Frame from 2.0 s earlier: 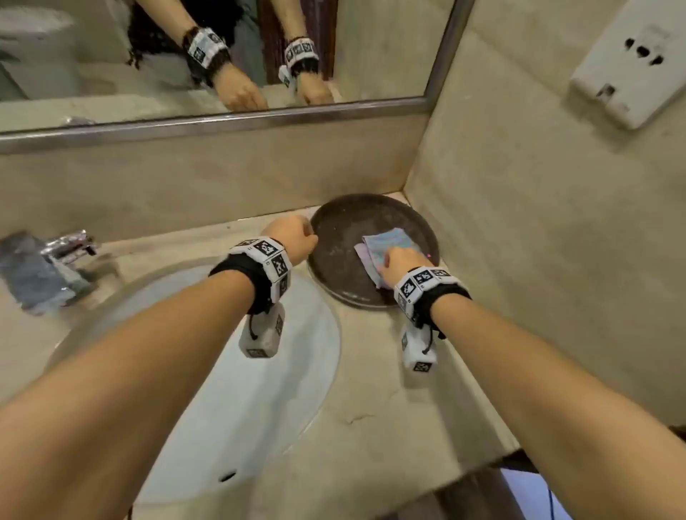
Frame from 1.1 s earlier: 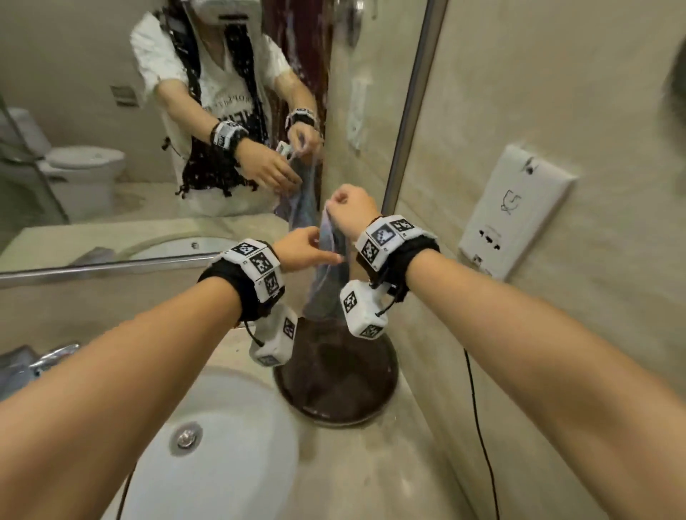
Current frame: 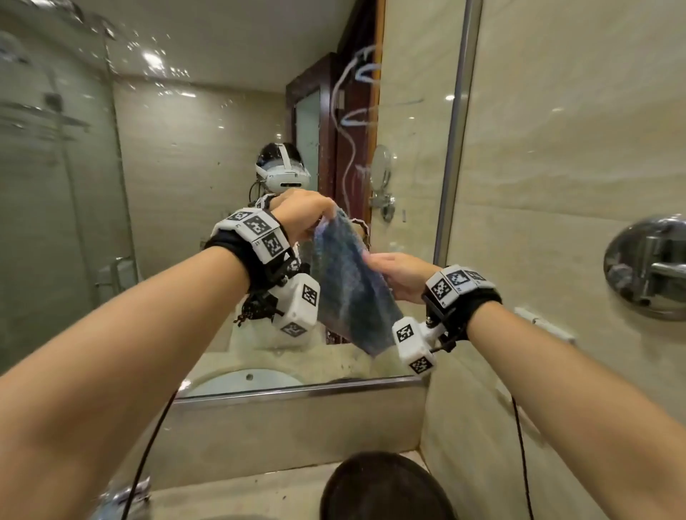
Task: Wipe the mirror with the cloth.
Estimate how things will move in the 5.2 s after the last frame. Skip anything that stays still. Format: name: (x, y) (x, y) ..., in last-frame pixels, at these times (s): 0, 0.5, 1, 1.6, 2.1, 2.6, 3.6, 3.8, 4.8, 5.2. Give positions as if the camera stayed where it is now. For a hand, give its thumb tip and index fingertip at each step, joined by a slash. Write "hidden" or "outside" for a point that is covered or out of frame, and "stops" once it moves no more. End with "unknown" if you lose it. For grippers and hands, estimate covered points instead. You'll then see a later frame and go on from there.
blue and pink cloth: (348, 281) (353, 186) (352, 97) (363, 83) (406, 112) (364, 133) (367, 144) (395, 102) (354, 64) (349, 82)
left hand: (334, 218)/(337, 214) (317, 145)/(312, 143) (320, 86)/(316, 86) (296, 105)/(295, 79) (295, 143)/(293, 116) (296, 143)/(294, 113) (299, 138)/(296, 109) (298, 142)/(295, 114) stops
right hand: (359, 252)/(348, 270) (379, 152)/(379, 153) (386, 45)/(387, 30) (335, 80)/(355, 37) (386, 95)/(417, 70) (340, 144)/(344, 99) (342, 155)/(347, 112) (374, 93)/(402, 60) (325, 61)/(349, 17) (322, 90)/(332, 40)

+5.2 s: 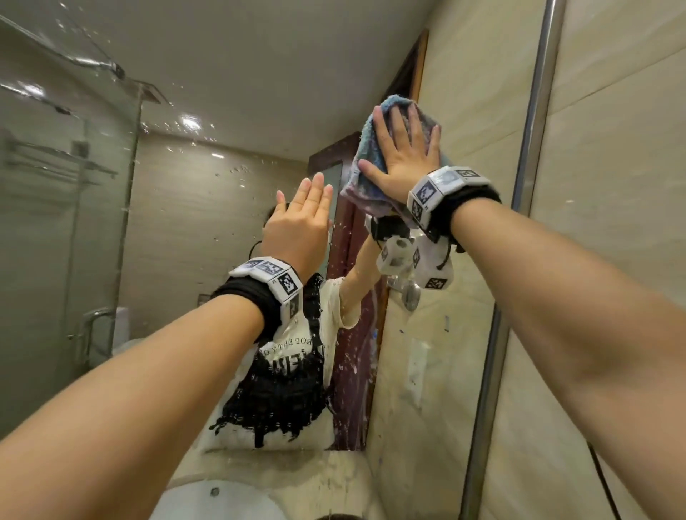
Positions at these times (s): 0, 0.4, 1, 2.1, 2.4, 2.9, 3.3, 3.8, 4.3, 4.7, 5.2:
blue and pink cloth: (392, 157) (396, 135) (449, 221) (401, 221) (384, 278) (369, 242) (387, 201) (402, 259) (416, 311) (410, 266) (421, 276)
left hand: (321, 222)/(323, 191) (324, 222)/(325, 191) (322, 221)/(322, 190) (313, 263)/(309, 235) (307, 264)/(308, 235) (301, 270)/(309, 239) (310, 271)/(310, 232) (321, 274)/(313, 226) (333, 289)/(313, 229) (331, 290)/(312, 233) (334, 286)/(315, 234)
right hand: (359, 162)/(377, 111) (362, 133)/(383, 87) (421, 209)/(458, 175) (365, 233)/(381, 184) (353, 308)/(344, 257) (333, 269)/(330, 214) (354, 223)/(358, 167) (368, 285)/(369, 229) (382, 334)/(393, 277) (369, 275)/(398, 227) (384, 282)/(416, 237)

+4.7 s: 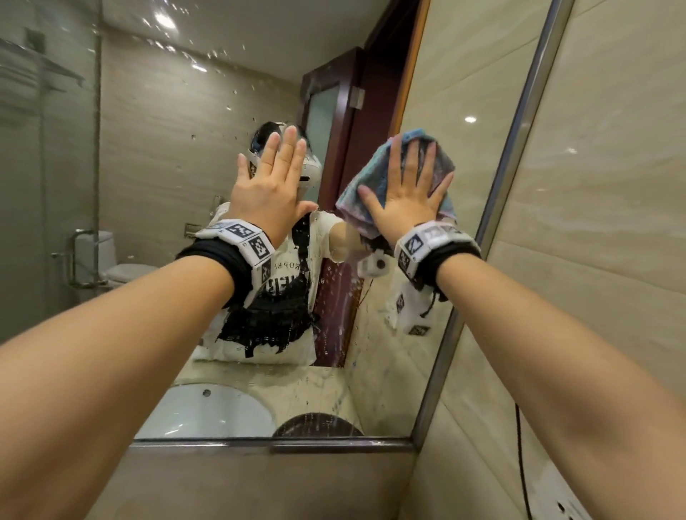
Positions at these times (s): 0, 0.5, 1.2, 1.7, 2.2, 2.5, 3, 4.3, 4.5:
blue and pink cloth: (399, 184) (409, 197) (415, 240) (402, 241) (409, 270) (389, 218) (379, 263) (415, 288) (402, 345)
left hand: (317, 203)/(299, 140) (319, 199)/(302, 141) (316, 201)/(300, 151) (314, 201)/(300, 151) (306, 296)/(298, 248) stops
right hand: (356, 191)/(390, 142) (370, 200)/(408, 155) (378, 235)/(425, 198) (367, 263)/(376, 207) (375, 259)/(422, 238) (346, 229)/(379, 176) (353, 284)/(346, 248) (387, 289)/(417, 255) (375, 352)/(407, 315)

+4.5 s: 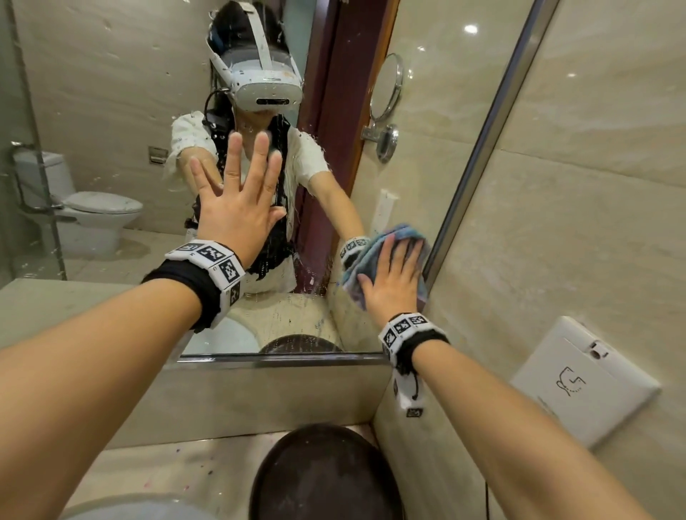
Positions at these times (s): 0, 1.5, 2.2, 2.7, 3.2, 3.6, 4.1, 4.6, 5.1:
blue and pink cloth: (386, 265) (327, 209) (331, 262) (375, 312) (339, 291) (363, 329) (273, 337) (360, 338) (246, 337)
left hand: (285, 208)/(276, 152) (221, 301)/(223, 259) (228, 309)/(224, 262) (252, 306)/(223, 263) (242, 319)/(231, 273) (241, 324)/(232, 277) (181, 321)/(178, 272) (219, 346)/(213, 309) (71, 379)/(62, 346)
right hand: (358, 273)/(393, 235) (294, 228)/(321, 175) (298, 282)/(327, 230) (349, 324)/(387, 286) (305, 326)/(322, 267) (342, 317)/(391, 319) (252, 330)/(304, 336) (353, 327)/(392, 342) (228, 325)/(283, 340)

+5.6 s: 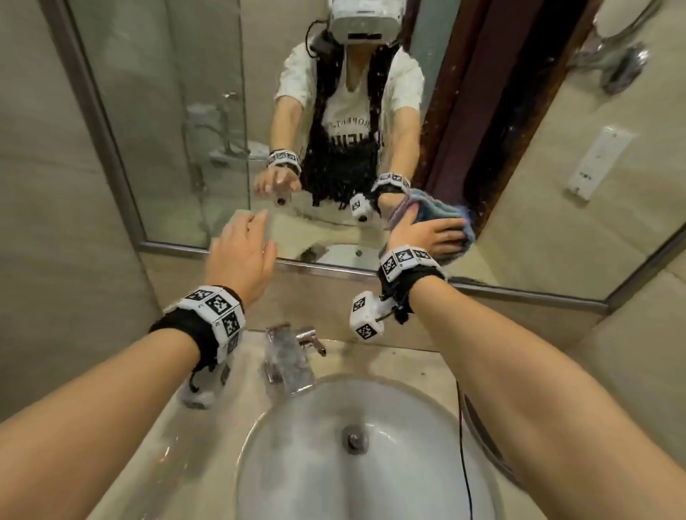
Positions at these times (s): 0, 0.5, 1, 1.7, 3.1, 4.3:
blue and pink cloth: (431, 225) (354, 114) outside outside outside outside
left hand: (273, 241)/(264, 215) (168, 134)/(157, 115) outside outside outside outside
right hand: (414, 200)/(462, 223) (292, 112)/(363, 65) outside outside outside outside

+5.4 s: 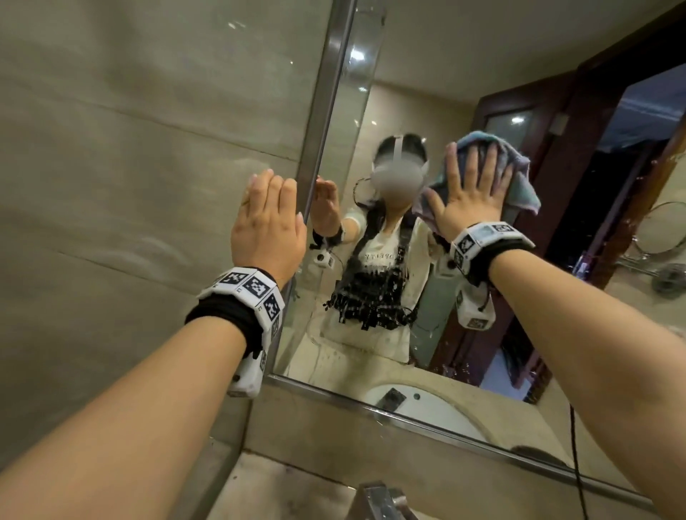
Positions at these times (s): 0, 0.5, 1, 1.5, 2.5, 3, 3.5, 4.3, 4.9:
blue and pink cloth: (480, 180) (379, 219) (382, 259) (475, 216) (451, 266) (338, 249) (313, 329) (381, 278) (342, 354)
left hand: (296, 216)/(286, 185) (299, 219)/(286, 179) (295, 223)/(285, 182) (293, 235)/(283, 193) (284, 263)/(280, 220) (277, 282)/(275, 243) (263, 331)/(264, 292) (254, 353)/(263, 311) (253, 352)/(264, 311)
right hand: (423, 192)/(449, 146) (339, 246)/(340, 202) (367, 301)/(360, 266) (425, 234)/(442, 188) (411, 300)/(411, 255) (306, 284)/(306, 232) (293, 363)/(283, 322) (354, 304)/(348, 265) (325, 385)/(313, 349)

